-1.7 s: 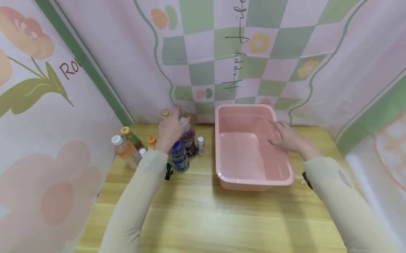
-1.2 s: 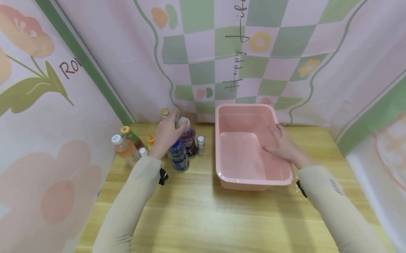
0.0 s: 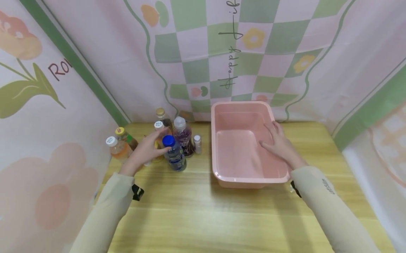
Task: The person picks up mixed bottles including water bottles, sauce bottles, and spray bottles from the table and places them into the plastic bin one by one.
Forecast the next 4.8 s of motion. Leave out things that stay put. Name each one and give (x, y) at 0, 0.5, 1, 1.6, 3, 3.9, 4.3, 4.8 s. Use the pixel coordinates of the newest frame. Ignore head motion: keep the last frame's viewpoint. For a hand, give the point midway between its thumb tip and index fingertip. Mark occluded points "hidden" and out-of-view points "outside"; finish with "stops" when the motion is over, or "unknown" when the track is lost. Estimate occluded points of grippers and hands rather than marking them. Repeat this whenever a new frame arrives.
clear bottle with blue cap: (175, 155) (175, 155) (176, 155) (175, 156) (187, 140) (208, 113) (221, 112) (230, 117)
left hand: (178, 138) (179, 138) (179, 138) (178, 137) (187, 116) (209, 88) (222, 89) (230, 98)

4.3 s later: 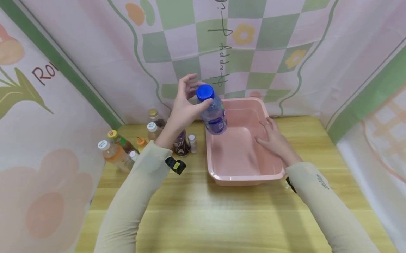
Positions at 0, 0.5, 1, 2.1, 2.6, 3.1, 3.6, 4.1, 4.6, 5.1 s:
clear bottle with blue cap: (212, 111) (222, 116) (217, 116) (220, 121) (220, 124) (220, 125) (220, 124) stops
left hand: (212, 88) (222, 96) (220, 101) (226, 108) (227, 109) (225, 110) (224, 108) (222, 107) (218, 106) (218, 103)

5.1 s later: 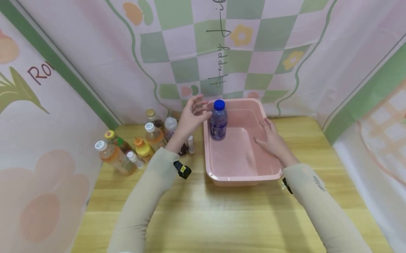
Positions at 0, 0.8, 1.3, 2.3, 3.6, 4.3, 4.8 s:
purple drink bottle with translucent cap: (174, 133) (174, 133) (174, 133) (176, 139) (177, 140) (174, 131) (172, 121)
left hand: (216, 104) (191, 109) (178, 116) (177, 119) (181, 121) (173, 109) (171, 94)

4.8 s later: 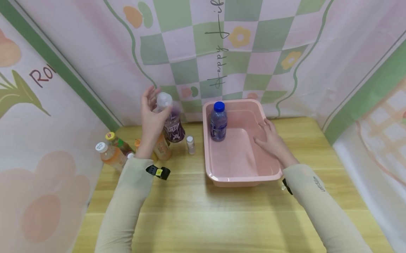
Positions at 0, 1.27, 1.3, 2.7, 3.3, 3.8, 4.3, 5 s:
purple drink bottle with translucent cap: (172, 121) (201, 116) (202, 116) (229, 118) (233, 118) (237, 125) (234, 126) (228, 131)
left hand: (171, 95) (206, 84) (208, 84) (243, 88) (243, 88) (245, 97) (244, 102) (240, 108)

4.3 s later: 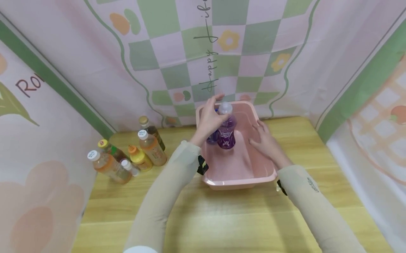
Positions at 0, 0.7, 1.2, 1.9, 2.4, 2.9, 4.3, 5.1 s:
purple drink bottle with translucent cap: (226, 129) (221, 134) (221, 135) (223, 135) (226, 131) (227, 128) (229, 121) (229, 122)
left hand: (236, 105) (232, 110) (234, 113) (235, 113) (233, 110) (234, 109) (233, 106) (228, 104)

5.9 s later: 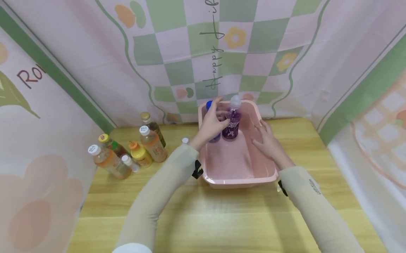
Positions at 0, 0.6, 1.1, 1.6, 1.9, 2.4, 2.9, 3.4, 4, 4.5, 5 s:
left hand: (234, 109) (231, 115) (219, 120) (197, 119) (184, 120) (160, 120) (148, 125) (150, 125) (153, 128) (156, 128) (157, 125)

